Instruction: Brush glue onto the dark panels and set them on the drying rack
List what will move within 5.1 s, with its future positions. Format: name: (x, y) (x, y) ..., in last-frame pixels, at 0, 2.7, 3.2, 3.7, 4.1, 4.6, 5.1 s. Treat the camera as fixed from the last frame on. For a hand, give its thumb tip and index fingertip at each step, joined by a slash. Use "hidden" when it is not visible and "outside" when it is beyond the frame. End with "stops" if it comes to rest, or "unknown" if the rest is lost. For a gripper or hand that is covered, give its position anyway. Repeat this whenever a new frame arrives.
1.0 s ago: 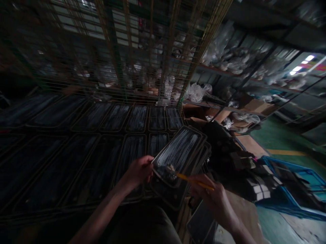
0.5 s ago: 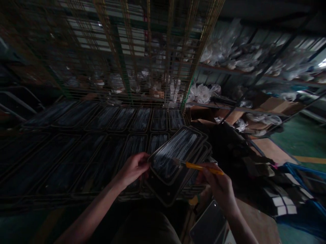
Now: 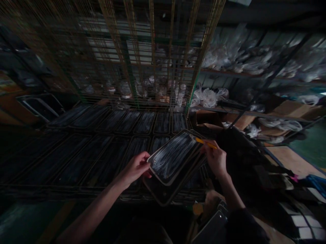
yellow-handled glue brush: (201, 141) hidden hidden (195, 155) (195, 149) (189, 148) (160, 188)
dark rounded rectangular panel: (173, 157) outside (41, 132) stops
dark rounded rectangular panel: (174, 184) (174, 184) (174, 184) (174, 184) (175, 158) stops
left hand: (155, 163)/(151, 163) outside unknown

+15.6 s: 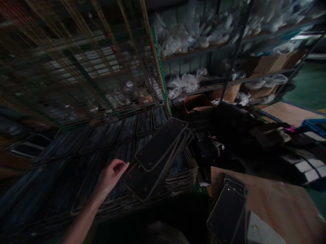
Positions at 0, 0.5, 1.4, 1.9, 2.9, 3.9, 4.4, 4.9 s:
yellow-handled glue brush: hidden (251, 195) (160, 130) (151, 152) (151, 123) (124, 177) (159, 127) (145, 164)
dark rounded rectangular panel: (161, 144) (160, 145) (151, 155) (152, 156) (150, 156) (150, 153) (148, 156) (151, 156)
left hand: (129, 165)/(126, 166) (134, 154)/(134, 157) (123, 163)/(126, 167) (124, 164)/(127, 167) (122, 163)/(126, 167) (122, 165)/(126, 168) (121, 166)/(127, 167) (124, 166)/(129, 167)

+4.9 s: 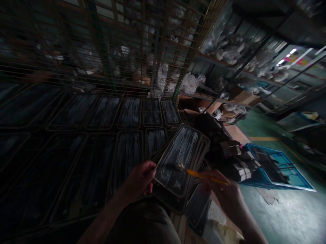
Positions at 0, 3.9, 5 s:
yellow-handled glue brush: (194, 174) (208, 158) (212, 156)
dark rounded rectangular panel: (179, 159) (65, 107) (65, 107)
left hand: (157, 170)/(157, 169) (57, 130)/(53, 130) (168, 172)/(168, 173)
right hand: (208, 177)/(201, 172) (198, 163)/(195, 155) (218, 166)/(215, 158)

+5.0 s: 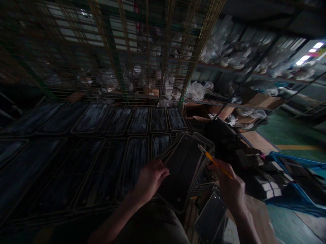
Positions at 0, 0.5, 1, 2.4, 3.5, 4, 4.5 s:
yellow-handled glue brush: (211, 159) (220, 164) (245, 199) outside (211, 159) (195, 169) (183, 212)
left hand: (168, 172)/(169, 173) (158, 166)/(158, 173) (188, 225)/(183, 227) (176, 225)/(168, 230) (163, 194)/(162, 208) (162, 193)/(163, 208) (161, 193)/(162, 212)
right hand: (216, 168)/(215, 160) (229, 177)/(228, 168) (260, 226)/(257, 209) outside (217, 166)/(214, 160) (200, 179)/(196, 174) (198, 219)/(190, 212)

